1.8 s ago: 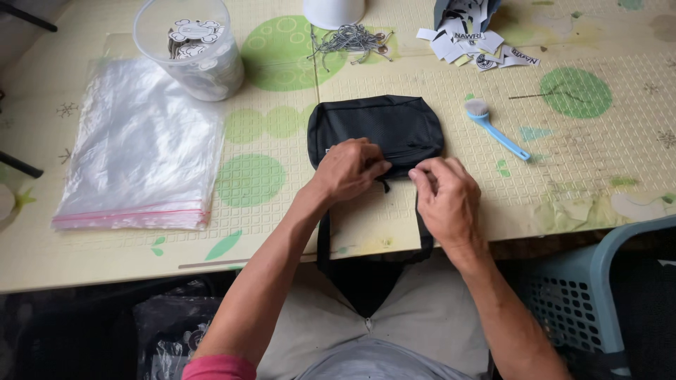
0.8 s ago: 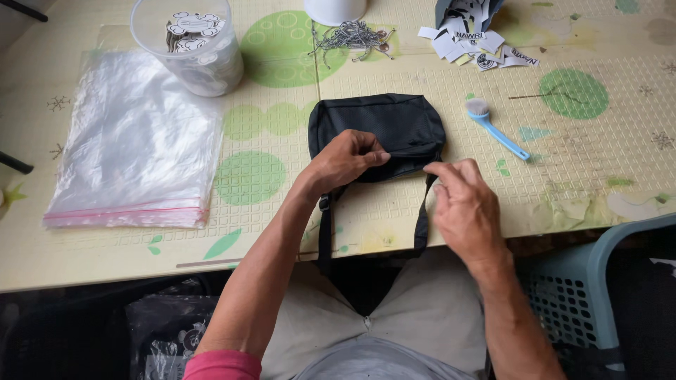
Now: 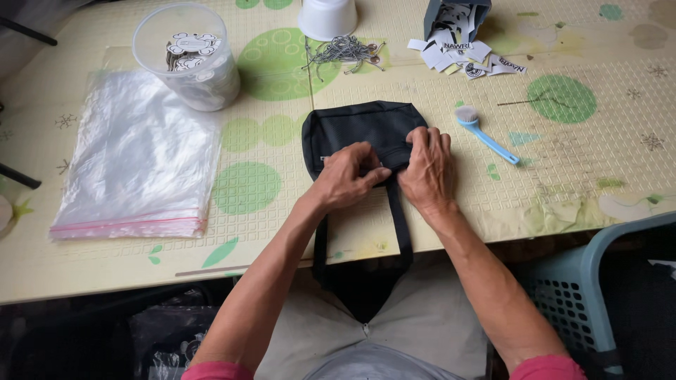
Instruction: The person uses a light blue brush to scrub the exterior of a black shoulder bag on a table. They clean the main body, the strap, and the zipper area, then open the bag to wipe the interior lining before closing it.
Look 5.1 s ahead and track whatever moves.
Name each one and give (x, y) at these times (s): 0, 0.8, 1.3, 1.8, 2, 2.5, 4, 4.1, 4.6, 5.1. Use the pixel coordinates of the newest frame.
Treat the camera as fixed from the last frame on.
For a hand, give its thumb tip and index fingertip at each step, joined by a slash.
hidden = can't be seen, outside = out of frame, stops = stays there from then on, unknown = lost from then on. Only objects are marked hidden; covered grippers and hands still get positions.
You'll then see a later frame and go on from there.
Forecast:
light blue brush: (486, 136) (495, 136) (510, 141) stops
left hand: (388, 174)/(377, 170) (379, 166)/(374, 150) (378, 164)/(371, 153) (386, 170)/(373, 160) (385, 172)/(374, 163) (383, 171)/(372, 165) (377, 161)/(373, 153) (381, 161)/(375, 154) (378, 164)/(374, 150) (389, 171)/(378, 155)
right hand: (399, 168)/(410, 142) (502, 152)/(506, 150) (395, 170)/(398, 132) (402, 141)/(411, 133) (397, 145)/(405, 133) (397, 145)/(407, 136) (400, 154)/(402, 124) (401, 149)/(406, 124) (402, 156)/(409, 124) (407, 149)/(417, 127)

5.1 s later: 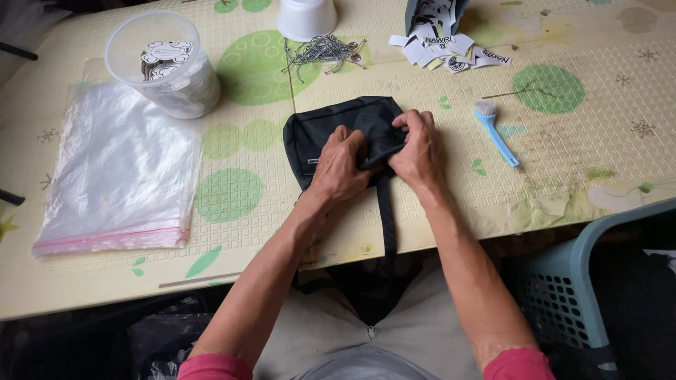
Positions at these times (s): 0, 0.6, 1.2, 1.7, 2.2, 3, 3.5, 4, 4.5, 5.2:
left hand: (371, 171)/(359, 155) (369, 171)/(365, 154) (365, 165)/(360, 149) (361, 161)/(357, 144) (366, 162)/(360, 146) (366, 166)/(364, 140) (372, 170)/(366, 148) (366, 158)/(362, 140) (372, 161)/(363, 145) (375, 161)/(366, 143)
right hand: (389, 148)/(398, 125) (392, 140)/(402, 113) (393, 145)/(401, 118) (388, 155)/(392, 122) (392, 153)/(394, 125) (390, 146)/(391, 112) (396, 143)/(405, 121) (384, 155)/(398, 119) (396, 156)/(399, 118) (400, 147)/(402, 113)

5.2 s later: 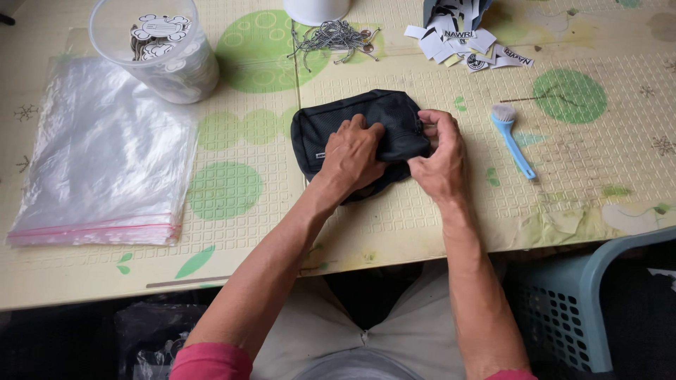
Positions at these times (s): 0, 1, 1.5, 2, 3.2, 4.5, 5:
left hand: (383, 164)/(375, 143) (347, 166)/(339, 172) (324, 171)/(334, 171) (324, 183)/(333, 174) (325, 185)/(330, 180) (322, 182)/(325, 181) (321, 175)/(323, 179)
right hand: (413, 152)/(419, 116) (415, 158)/(414, 126) (363, 179)/(366, 176) (360, 192)/(371, 186) (423, 166)/(417, 145) (417, 172)/(403, 155) (327, 190)/(339, 188)

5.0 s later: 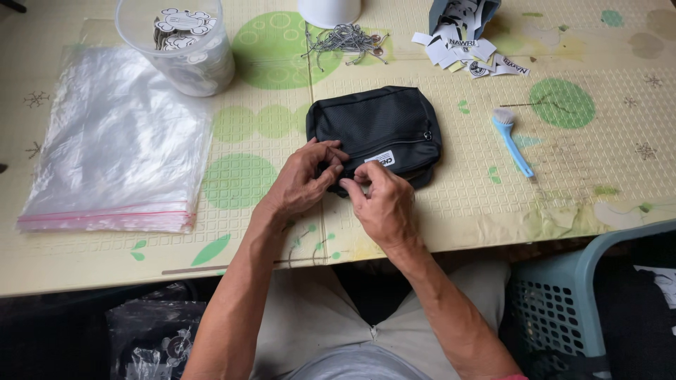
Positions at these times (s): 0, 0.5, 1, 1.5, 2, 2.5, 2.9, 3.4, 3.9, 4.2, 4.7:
left hand: (340, 166)/(341, 170) (340, 167)/(338, 170) (364, 175)/(352, 170) (416, 170)/(411, 160) (418, 168)/(412, 158) (417, 158)/(410, 150) (417, 152)/(411, 150) (419, 153)/(415, 149) (423, 160)/(417, 154) (418, 164)/(412, 157) (415, 173)/(414, 153)
right hand: (344, 181)/(357, 178) (380, 174)/(385, 173) (448, 172)/(455, 169) (430, 169)/(431, 166) (430, 163)/(447, 151) (430, 153)/(432, 127) (424, 165)/(444, 149) (428, 158)/(425, 157) (438, 153)/(442, 113) (426, 153)/(431, 133) (428, 152)/(427, 136)

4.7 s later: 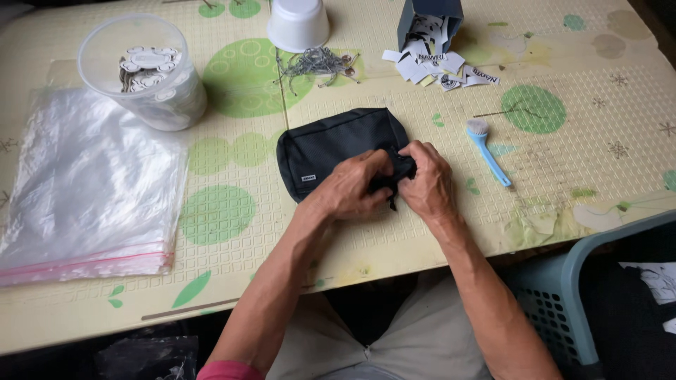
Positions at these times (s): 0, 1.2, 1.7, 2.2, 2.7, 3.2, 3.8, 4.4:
left hand: (390, 191)/(389, 171) (388, 177)/(391, 167) (384, 175)/(387, 167) (384, 174)/(387, 171) (378, 198)/(375, 181) (374, 189)/(368, 182) (362, 181)/(356, 141) (354, 181)/(340, 135)
right hand: (403, 167)/(401, 152) (394, 183)/(413, 147) (407, 178)/(421, 162) (378, 188)/(391, 184) (393, 184)/(400, 190) (408, 181)/(416, 190) (363, 158)/(365, 132) (347, 161)/(359, 127)

